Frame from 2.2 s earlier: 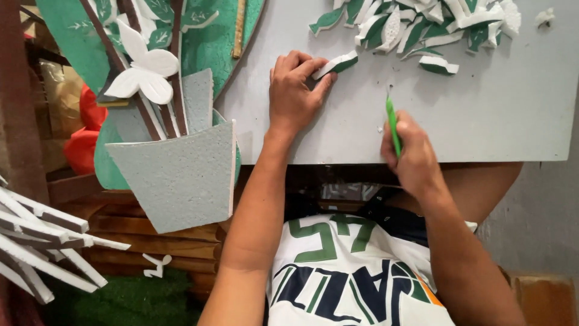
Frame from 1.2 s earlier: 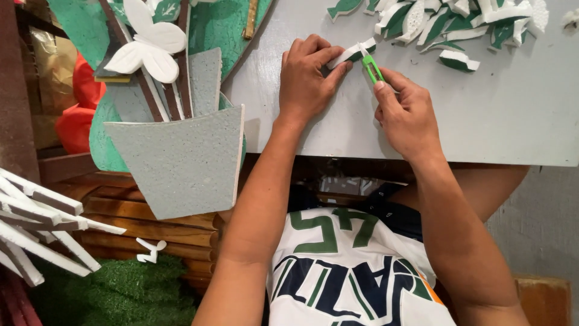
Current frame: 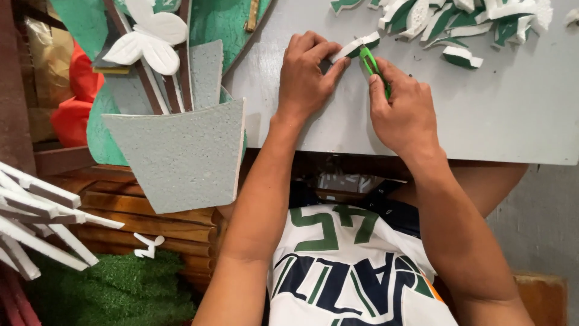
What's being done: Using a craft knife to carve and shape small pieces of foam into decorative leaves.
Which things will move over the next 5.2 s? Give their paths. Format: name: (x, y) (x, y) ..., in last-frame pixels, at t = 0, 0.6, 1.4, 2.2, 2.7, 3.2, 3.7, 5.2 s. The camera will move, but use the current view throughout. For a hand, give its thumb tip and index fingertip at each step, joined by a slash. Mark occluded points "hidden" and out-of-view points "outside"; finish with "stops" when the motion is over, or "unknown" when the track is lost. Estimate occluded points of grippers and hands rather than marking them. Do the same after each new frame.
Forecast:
green craft knife: (372, 66) (370, 71) (368, 69) (361, 66) (359, 70) (351, 71) (355, 75) (365, 69)
green and white foam leaf: (356, 47) (357, 48) (358, 45) (356, 45) (354, 46) (336, 45) (339, 53) (342, 51)
right hand: (377, 78)/(364, 64) (377, 88)/(364, 78) (374, 83)/(366, 64) (369, 78)/(355, 71) (367, 82)/(354, 73) (365, 90)/(357, 64) (361, 92)/(364, 68) (372, 88)/(376, 65)

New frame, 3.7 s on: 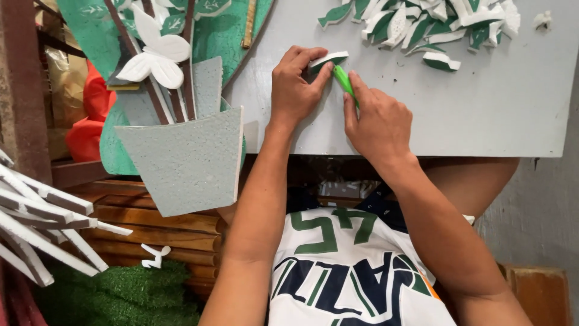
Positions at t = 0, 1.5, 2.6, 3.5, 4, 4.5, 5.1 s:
green craft knife: (344, 81) (352, 75) (356, 70) (337, 52) (432, 97) (393, 62) (348, 75)
green and white foam leaf: (327, 62) (330, 60) (329, 64) (298, 76) (337, 78) (337, 70) (333, 56)
left hand: (330, 64)/(328, 54) (329, 63)/(328, 55) (334, 66)/(330, 58) (308, 85)/(295, 63) (335, 88)/(327, 62) (330, 75)/(322, 59) (328, 63)/(321, 45)
right hand: (350, 96)/(352, 74) (359, 92)/(362, 70) (365, 88)/(366, 66) (341, 75)/(341, 69) (388, 112)/(412, 118) (383, 76)/(390, 94) (347, 95)/(351, 68)

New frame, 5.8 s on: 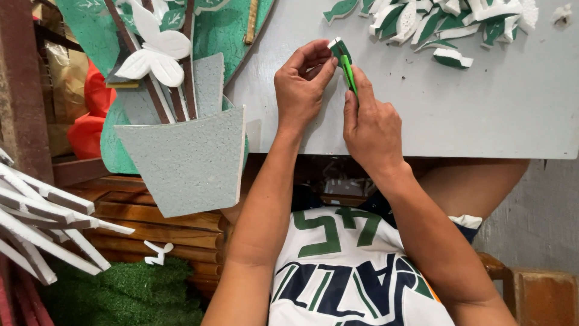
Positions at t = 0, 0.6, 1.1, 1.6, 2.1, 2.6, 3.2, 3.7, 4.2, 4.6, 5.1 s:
green craft knife: (348, 72) (350, 71) (354, 68) (354, 71) (352, 69) (354, 72) (364, 101) (359, 99) (360, 96) (359, 91) (360, 98)
left hand: (336, 62)/(328, 43) (340, 67)/(333, 49) (348, 71)/(335, 47) (345, 66)/(339, 56) (345, 67)/(340, 58) (346, 67)/(340, 58) (340, 59)/(333, 46) (338, 60)/(332, 47) (338, 63)/(335, 50) stops
right hand: (349, 96)/(355, 67) (353, 98)/(359, 69) (357, 92)/(362, 66) (358, 97)/(362, 70) (357, 92)/(361, 71) (360, 95)/(363, 75) (369, 96)/(350, 98) (366, 94)/(342, 94) (365, 93)/(344, 92) (365, 86)/(343, 86) (366, 94)/(345, 95)

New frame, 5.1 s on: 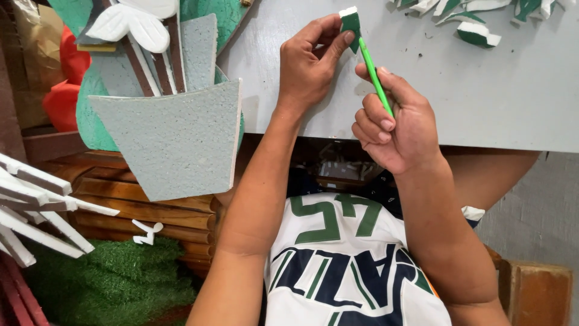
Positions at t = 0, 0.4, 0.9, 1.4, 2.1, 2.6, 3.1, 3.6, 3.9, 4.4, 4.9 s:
green craft knife: (374, 75) (375, 75) (377, 79) (377, 76) (376, 73) (374, 72) (372, 67) (371, 68) (374, 71) (389, 12) (410, 35)
right hand: (380, 71)/(356, 71) (381, 72)/(355, 72) (385, 75)/(359, 77) (384, 70)/(358, 73) (381, 68)/(356, 72) (379, 68)/(358, 72) (377, 61)/(356, 66) (377, 63)/(354, 68) (379, 65)/(355, 68) (366, 31)/(362, 20) (386, 63)/(387, 64)

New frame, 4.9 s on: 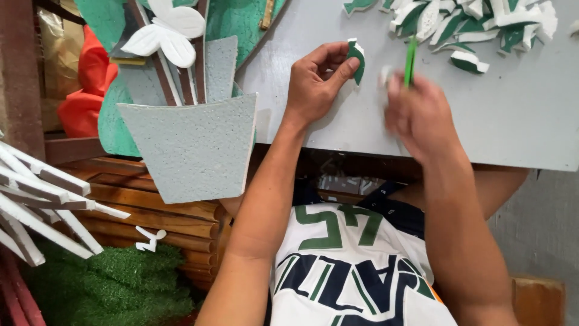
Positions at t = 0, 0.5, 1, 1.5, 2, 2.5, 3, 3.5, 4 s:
green craft knife: (410, 62) (386, 70) (400, 76) (372, 94) (368, 93) (361, 94) (362, 97) (404, 48) (417, 106)
left hand: (356, 64)/(352, 47) (353, 60)/(357, 51) (355, 65)/(353, 46) (355, 60)/(354, 45) (355, 61)/(354, 48) (354, 61)/(354, 48) (355, 62)/(355, 49) (357, 63)/(354, 41) (355, 60)/(346, 30)
right hand: (388, 85)/(389, 85) (361, 83)/(363, 81) (407, 84)/(397, 59) (378, 95)/(369, 76) (372, 92)/(364, 77) (364, 94)/(358, 77) (366, 97)/(357, 80) (381, 56)/(380, 54) (414, 122)/(404, 112)

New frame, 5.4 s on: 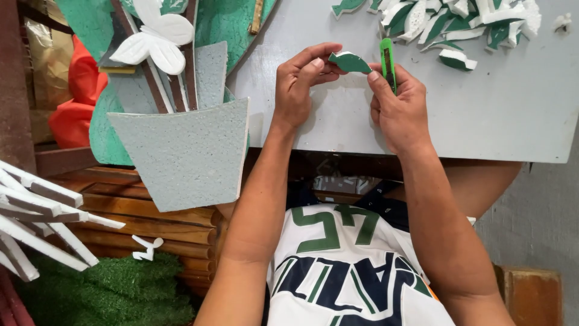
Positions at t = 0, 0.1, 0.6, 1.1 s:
green craft knife: (389, 64) (389, 63) (401, 64) (401, 187)
green and white foam leaf: (350, 62) (350, 63) (352, 63) (341, 38)
left hand: (321, 61)/(340, 47) (341, 67)/(339, 49) (345, 69)/(339, 54) (333, 41)/(330, 29)
right hand: (373, 71)/(365, 71) (372, 70)/(365, 71) (372, 69)/(375, 66) (391, 194)/(384, 197)

